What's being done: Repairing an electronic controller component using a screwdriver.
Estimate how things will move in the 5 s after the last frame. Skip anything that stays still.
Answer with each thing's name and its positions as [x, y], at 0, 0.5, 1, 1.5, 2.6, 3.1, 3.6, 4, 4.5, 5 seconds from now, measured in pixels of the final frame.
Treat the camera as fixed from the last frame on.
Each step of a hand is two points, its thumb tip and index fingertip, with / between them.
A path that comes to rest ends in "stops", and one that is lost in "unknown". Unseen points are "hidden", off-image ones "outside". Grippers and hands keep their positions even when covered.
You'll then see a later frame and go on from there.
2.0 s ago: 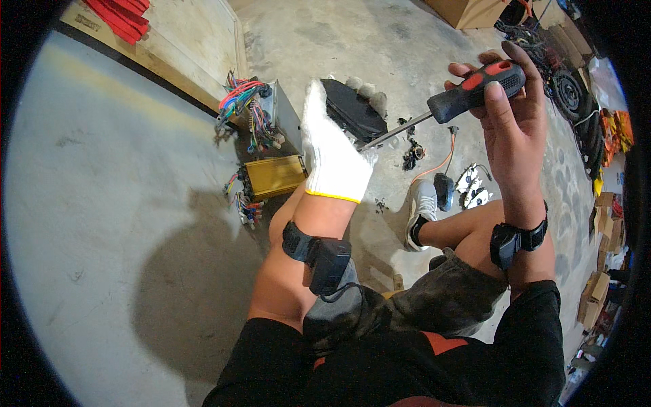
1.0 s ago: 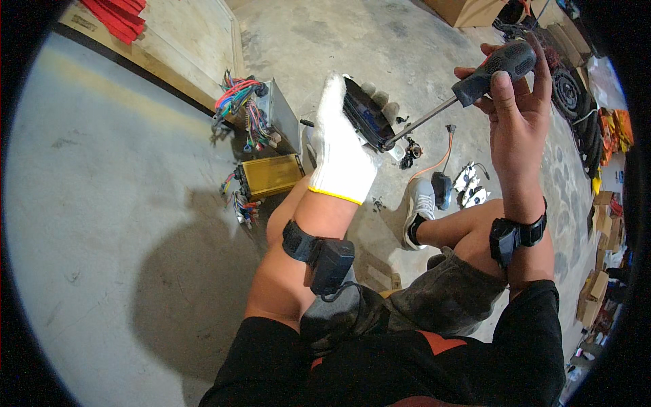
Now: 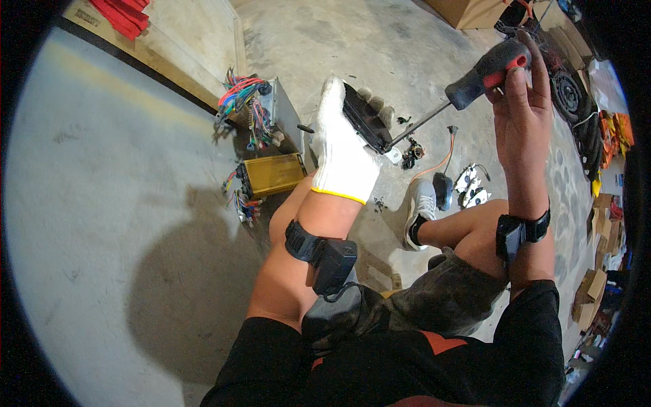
red and black screwdriver: [465, 92] [460, 92] [463, 103] [460, 100] [464, 102] [458, 97] [462, 102] [459, 97] [459, 100] [458, 103]
left hand: [331, 82]/[354, 91] [331, 83]/[350, 88] [332, 82]/[348, 86] [325, 83]/[341, 87] [338, 79]/[354, 85] [337, 83]/[351, 89] stops
right hand: [517, 67]/[509, 34] [522, 63]/[503, 31] [524, 75]/[511, 42] [528, 82]/[507, 37] [505, 74]/[499, 44] [525, 69]/[500, 28] [512, 71]/[511, 39] [513, 64]/[505, 33] [516, 69]/[504, 38] [522, 71]/[506, 38]

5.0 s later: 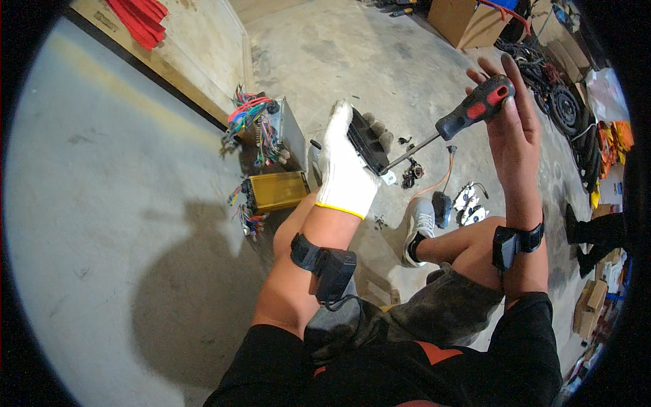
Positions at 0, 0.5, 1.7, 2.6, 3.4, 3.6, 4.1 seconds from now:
red and black screwdriver: [452, 124] [452, 124] [435, 114] hidden hidden hidden [451, 169]
black oval controller component: [367, 141] [365, 141] [337, 137] [367, 133] [369, 126] [356, 125] [354, 124]
left hand: [341, 105]/[357, 113] [340, 103]/[355, 111] [315, 102]/[319, 110] [325, 106]/[353, 106] [337, 92]/[365, 94] [328, 93]/[358, 90] [326, 89]/[357, 87]
right hand: [511, 91]/[497, 60] [505, 97]/[491, 60] [469, 81]/[476, 61] [405, 185]/[403, 182] [390, 214]/[389, 212] [388, 175]/[386, 172] [429, 130]/[427, 126]

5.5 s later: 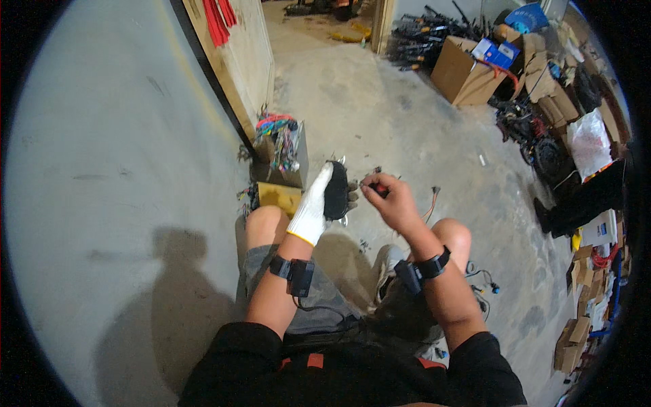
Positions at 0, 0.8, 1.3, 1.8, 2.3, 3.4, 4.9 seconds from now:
red and black screwdriver: [379, 189] [366, 204] [370, 205] [370, 205] [369, 206] hidden hidden
left hand: [325, 165]/[344, 171] [323, 169]/[337, 174] [327, 170]/[343, 175] [327, 173]/[342, 179] [323, 173]/[336, 180] [331, 174]/[340, 183] [336, 175]/[347, 177]
right hand: [365, 189]/[365, 181] [356, 205]/[354, 200] [357, 207]/[355, 203] [358, 208]/[356, 204] [356, 209]/[354, 205] [357, 214]/[357, 209] [361, 218]/[361, 215]

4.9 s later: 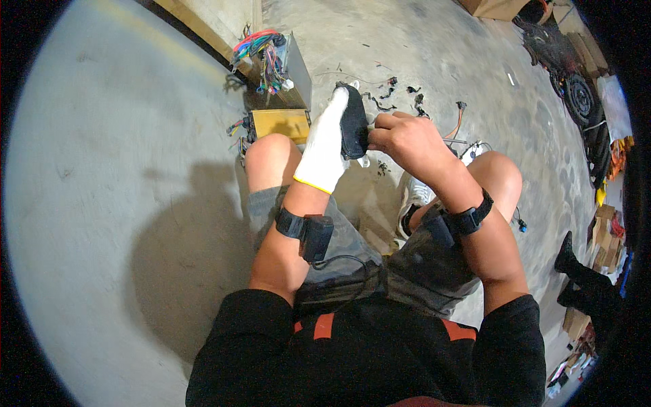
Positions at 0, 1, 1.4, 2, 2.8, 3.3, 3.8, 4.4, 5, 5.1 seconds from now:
red and black screwdriver: hidden [464, 155] [411, 113] [446, 89] [420, 100] [418, 108] [420, 105] [424, 115] hidden hidden
black oval controller component: [354, 123] [356, 124] [353, 125] [352, 127] [352, 130] [353, 134] [355, 134] [363, 138] [424, 168] [420, 170]
left hand: [344, 92]/[358, 94] [361, 108]/[365, 107] [358, 111]/[361, 110] [357, 108]/[359, 108] [359, 117]/[363, 117] [357, 116]/[359, 116] [358, 116]/[362, 118] [369, 123]/[374, 124] [403, 154]/[411, 147] [406, 152]/[414, 145]
right hand: [382, 146]/[381, 143] [383, 140]/[396, 130] [393, 126]/[397, 106] [480, 67]/[487, 50] [449, 81]/[454, 44] [446, 85]/[440, 51] [446, 78]/[440, 45] [443, 74]/[430, 68] [343, 195]/[354, 147] [305, 175]/[320, 132]

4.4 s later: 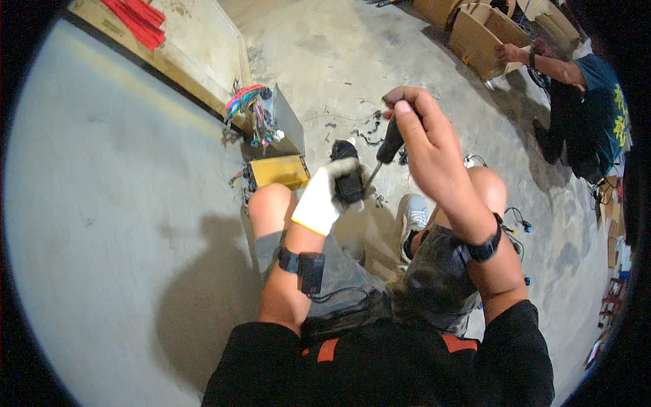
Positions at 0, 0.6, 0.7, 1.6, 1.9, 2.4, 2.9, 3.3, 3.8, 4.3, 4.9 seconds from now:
black oval controller component: [348, 176] [399, 195] [395, 197] [336, 175] stops
left hand: [351, 162]/[357, 162] [376, 187]/[386, 179] [378, 184]/[387, 176] [333, 158]/[339, 156] [338, 161]/[344, 159] [336, 161]/[344, 161] [339, 161]/[345, 161] [338, 163]/[342, 161] stops
right hand: [398, 108]/[387, 104] [307, 230]/[307, 194] [280, 219]/[286, 185] [409, 114]/[413, 76] [409, 123]/[400, 86] [410, 112]/[396, 79] [398, 118]/[388, 89] [394, 120]/[389, 88] [398, 125]/[388, 91] [400, 122]/[392, 86] [390, 131]/[388, 87]

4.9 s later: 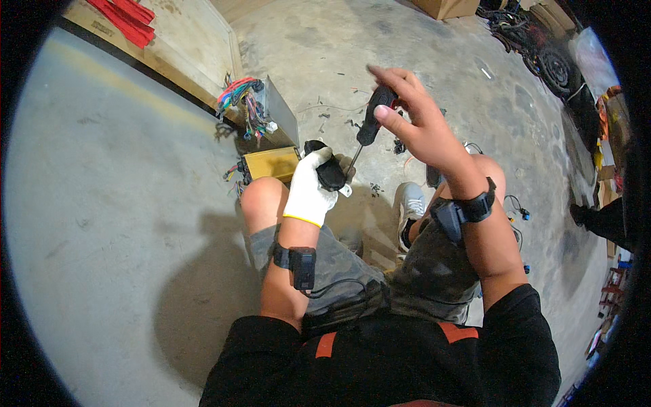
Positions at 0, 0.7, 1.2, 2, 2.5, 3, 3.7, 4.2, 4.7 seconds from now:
right hand: [374, 114]/[370, 71] [382, 119]/[379, 73] [390, 117]/[383, 65] [382, 123]/[369, 82] [383, 119]/[373, 67] [382, 101]/[375, 71] [377, 114]/[364, 84] [375, 108]/[379, 90] [391, 132]/[376, 102]

